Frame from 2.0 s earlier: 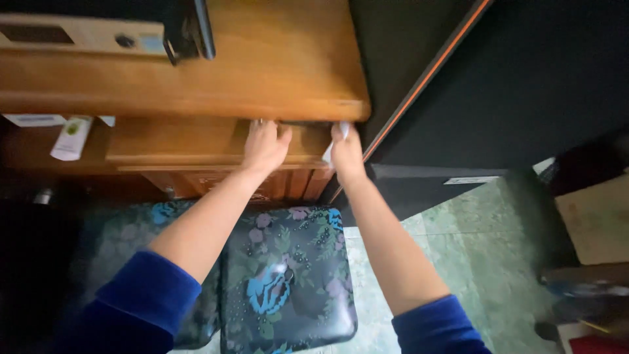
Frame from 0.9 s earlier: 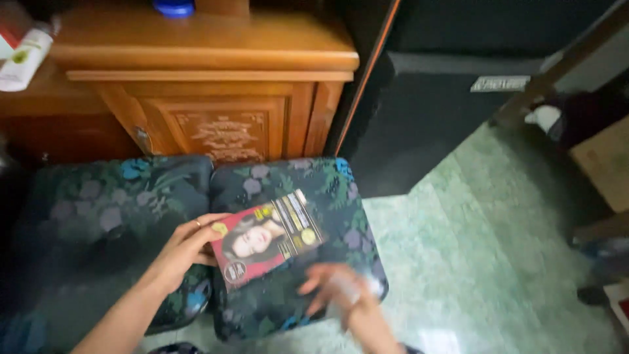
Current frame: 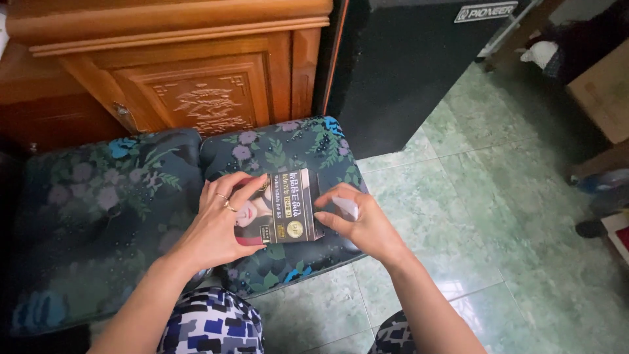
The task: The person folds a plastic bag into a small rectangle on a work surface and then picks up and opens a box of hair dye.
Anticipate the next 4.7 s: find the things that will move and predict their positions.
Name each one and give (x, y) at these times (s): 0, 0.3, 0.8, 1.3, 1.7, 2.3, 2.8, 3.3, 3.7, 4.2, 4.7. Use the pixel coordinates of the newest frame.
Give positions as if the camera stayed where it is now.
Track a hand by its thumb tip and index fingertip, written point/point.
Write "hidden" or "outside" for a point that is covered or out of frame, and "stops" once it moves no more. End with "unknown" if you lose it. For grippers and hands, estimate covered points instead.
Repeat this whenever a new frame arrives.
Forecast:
red and black hair dye box: (270, 208) (283, 204) (285, 207) (289, 195) (283, 178) (307, 200) (302, 204) (290, 192) (287, 190) (287, 196) (291, 212)
folded white plastic bag: (345, 207) (363, 213) (361, 208) (358, 209) (335, 226) (376, 206) (365, 213) (334, 191) (310, 187) (322, 173) (366, 191)
left hand: (261, 245)/(265, 178) (267, 239)/(269, 174) (276, 239)/(277, 178) (226, 184)/(228, 187) (271, 186)/(247, 146) (280, 232)/(300, 163) (295, 230)/(283, 172) (279, 212)/(247, 155) (276, 212)/(251, 160) (318, 233)/(263, 166) (293, 249)/(296, 171)
right hand: (318, 216)/(317, 205) (333, 226)/(330, 207) (333, 214)/(338, 197) (335, 210)/(346, 194) (309, 226)/(313, 226) (342, 207)/(345, 170) (330, 226)/(338, 170) (318, 200)/(313, 174) (312, 202)/(304, 174) (299, 192)/(316, 154) (345, 197)/(353, 208)

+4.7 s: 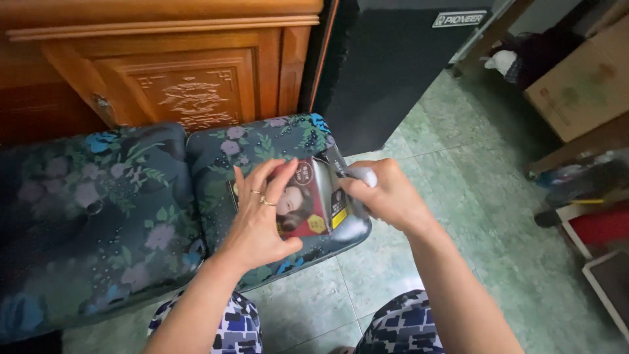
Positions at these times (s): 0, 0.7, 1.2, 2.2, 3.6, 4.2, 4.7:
red and black hair dye box: (290, 200) (305, 194) (309, 206) (348, 213) (315, 224) (295, 220) (295, 215)
folded white plastic bag: (362, 178) (362, 184) (360, 184) (399, 208) (376, 212) (387, 212) (400, 211)
white inner tray with hair dye supplies: hidden hidden (301, 196) (370, 200) (378, 219) (377, 222) (385, 212)
left hand: (291, 237)/(295, 160) (314, 231)/(273, 153) (295, 168)/(292, 169) (353, 170)/(340, 172) (297, 261)/(316, 200) (264, 255)/(293, 191) (386, 222)/(375, 211)
right hand: (342, 184)/(350, 194) (340, 185)/(346, 174) (347, 184)/(341, 180) (374, 219)/(376, 203) (368, 225)/(370, 230) (381, 224)/(383, 229) (420, 177)/(398, 188)

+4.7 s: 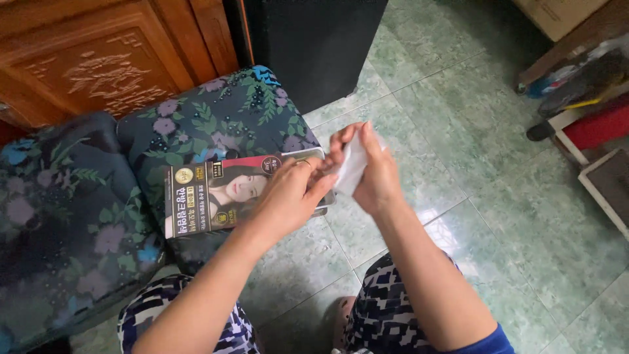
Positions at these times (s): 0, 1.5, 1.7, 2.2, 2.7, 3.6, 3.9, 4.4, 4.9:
red and black hair dye box: (234, 194) (226, 195) (224, 197) (225, 198) (229, 195) (243, 194) (252, 179) (227, 151) (210, 139)
folded white plastic bag: (352, 165) (298, 169) (303, 175) (294, 173) (298, 169) hidden hidden hidden hidden
white inner tray with hair dye supplies: (307, 162) (307, 162) (307, 162) (307, 162) (292, 184) hidden hidden hidden hidden
left hand: (338, 181)/(328, 169) (288, 208)/(269, 165) (286, 208)/(267, 164) (289, 207)/(268, 162) (241, 209)/(204, 158) (253, 239)/(238, 160) (278, 215)/(234, 144) (269, 184)/(175, 107) (270, 179)/(210, 118)
right hand: (366, 121)/(344, 139) (294, 177)/(290, 154) (313, 172)/(307, 163) (299, 167)/(295, 167) (327, 163)/(323, 168) (306, 202)/(311, 142) (304, 148)/(310, 107) (208, 134)/(203, 133) (229, 76)/(214, 62)

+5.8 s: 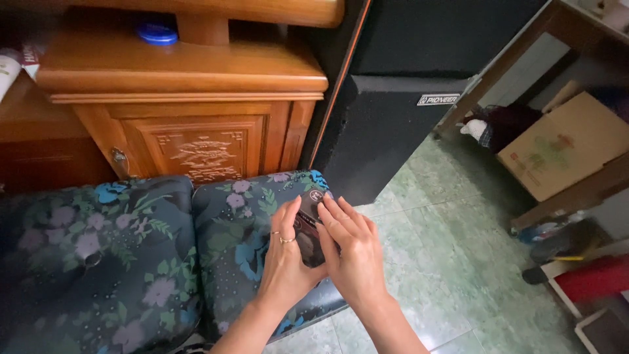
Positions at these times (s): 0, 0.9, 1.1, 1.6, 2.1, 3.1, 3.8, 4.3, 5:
red and black hair dye box: (312, 229) (318, 225) (318, 224) (318, 224) (322, 228) (322, 230) (320, 231) (322, 235) (314, 257)
left hand: (337, 254)/(298, 199) (341, 251)/(299, 197) (342, 255)/(298, 195) (340, 251)/(300, 198) (343, 259)/(308, 201) (339, 264)/(309, 199) (337, 264)/(304, 199) (341, 262)/(306, 205) (315, 275)/(298, 212)
right hand: (321, 228)/(318, 207) (342, 240)/(335, 216) (340, 234)/(335, 213) (339, 239)/(331, 220) (340, 253)/(333, 224) (348, 254)/(331, 228) (350, 246)/(327, 237) (326, 255)/(327, 236) (342, 288)/(292, 220)

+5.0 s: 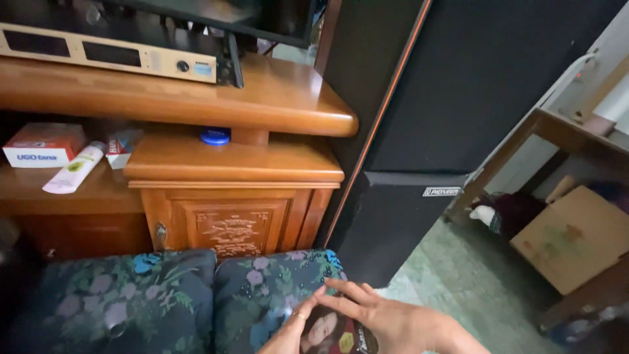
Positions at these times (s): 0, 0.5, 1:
red and black hair dye box: (332, 332) (347, 240) (314, 162)
left hand: (332, 352)/(317, 288) (272, 286)/(260, 257) (268, 290)/(264, 266)
right hand: outside/(315, 293) (366, 278)/(385, 235) (295, 177)/(346, 172)

